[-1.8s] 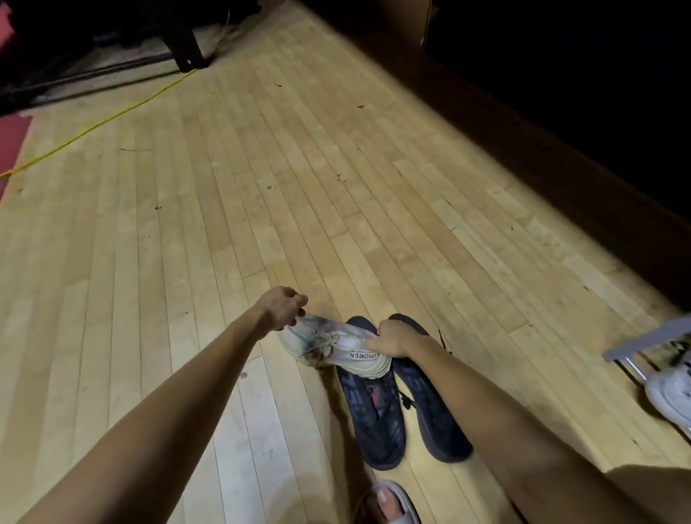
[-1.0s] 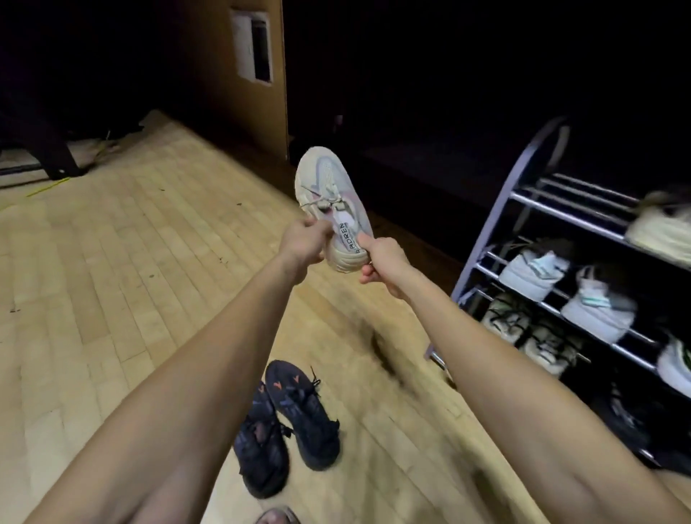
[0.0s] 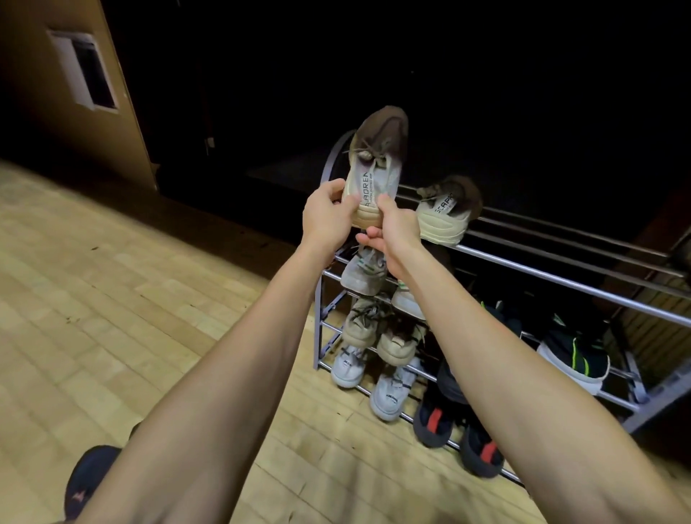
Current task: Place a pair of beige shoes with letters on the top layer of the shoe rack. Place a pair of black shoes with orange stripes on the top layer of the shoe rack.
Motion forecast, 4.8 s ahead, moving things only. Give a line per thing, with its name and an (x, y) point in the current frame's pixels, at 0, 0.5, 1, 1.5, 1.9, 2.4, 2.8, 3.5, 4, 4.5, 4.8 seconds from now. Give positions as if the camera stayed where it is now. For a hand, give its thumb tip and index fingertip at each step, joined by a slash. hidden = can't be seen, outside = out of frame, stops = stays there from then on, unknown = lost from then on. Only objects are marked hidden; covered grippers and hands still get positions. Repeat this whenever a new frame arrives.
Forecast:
beige sneaker with letters: (377, 164) (376, 194) (379, 197) stops
black shoe with orange stripes: (91, 484) (91, 484) (91, 484) (91, 484) (91, 484) (91, 484) (91, 484) (91, 484) (85, 514) (88, 500) (79, 413)
left hand: (356, 195)/(350, 186) (355, 202)/(347, 193) (357, 203)/(344, 193) (363, 203)/(355, 194) (276, 220)/(288, 219) (119, 278)/(136, 283) (83, 383)/(100, 394) (52, 516)/outside outside outside (81, 453)/(88, 444)
right hand: (380, 197)/(370, 211) (386, 207)/(375, 222) (387, 208)/(373, 237) (386, 221)/(374, 224) (364, 234)/(356, 247) (257, 257)/(251, 281) (169, 332)/(170, 357) (135, 475)/(147, 496) outside (133, 509)/(141, 508) (118, 442)/(126, 442)

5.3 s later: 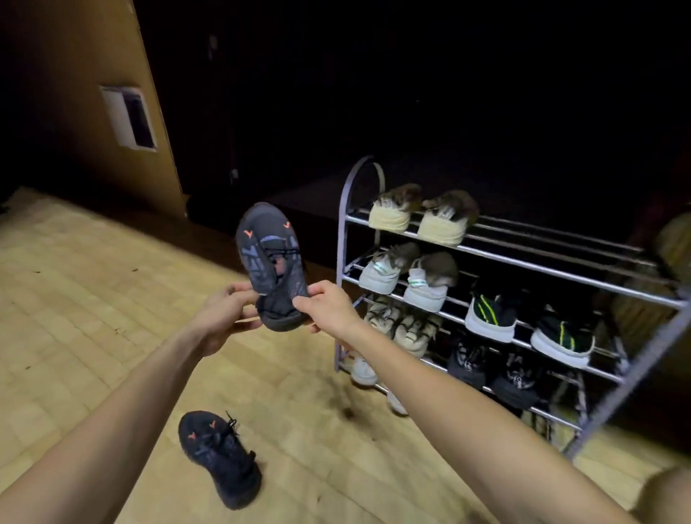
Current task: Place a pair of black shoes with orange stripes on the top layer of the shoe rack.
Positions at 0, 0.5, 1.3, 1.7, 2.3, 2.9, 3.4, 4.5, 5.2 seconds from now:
black shoe with orange stripes: (272, 266) (423, 206) (530, 214) (532, 236) stops
black shoe with orange stripes: (220, 458) (220, 458) (220, 458) (220, 458) (220, 458) (220, 458) (220, 458) (240, 442) (279, 262)
left hand: (265, 295)/(264, 289) (409, 217)/(409, 210) (506, 238)/(504, 215) (514, 248)/(510, 231) (420, 220)/(433, 217) (208, 265)/(219, 267) (152, 382)/(162, 384) (225, 437)/(228, 436) (257, 276)/(261, 260)
right hand: (293, 298)/(305, 292) (437, 236)/(440, 237) (537, 235)/(538, 238) (548, 244)/(544, 260) (522, 225)/(502, 237) (310, 244)/(300, 268) (249, 343)/(246, 366) (247, 455)/(250, 458) (294, 287)/(301, 292)

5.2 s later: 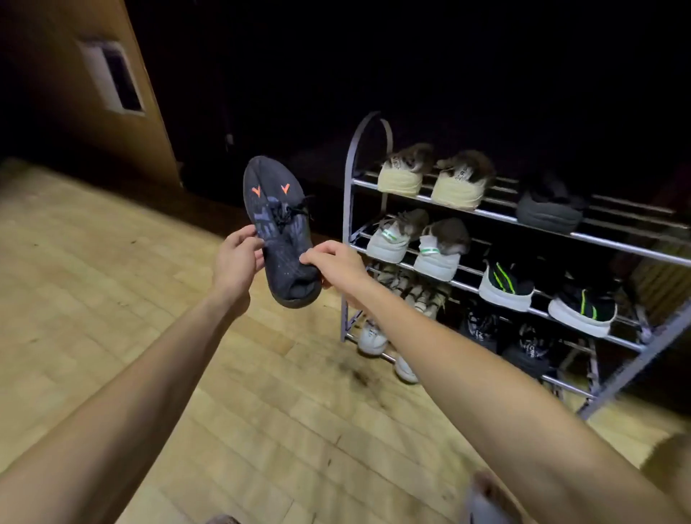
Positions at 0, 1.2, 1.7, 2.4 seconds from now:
black shoe with orange stripes: (281, 230) (645, 196) (665, 199) (658, 205)
left hand: (258, 245)/(262, 228) (614, 218)/(604, 197) (653, 219)/(626, 186) (582, 194)/(600, 178)
right hand: (299, 257)/(306, 262) (658, 210)/(655, 228) (683, 200)/(669, 224) outside/(685, 190)

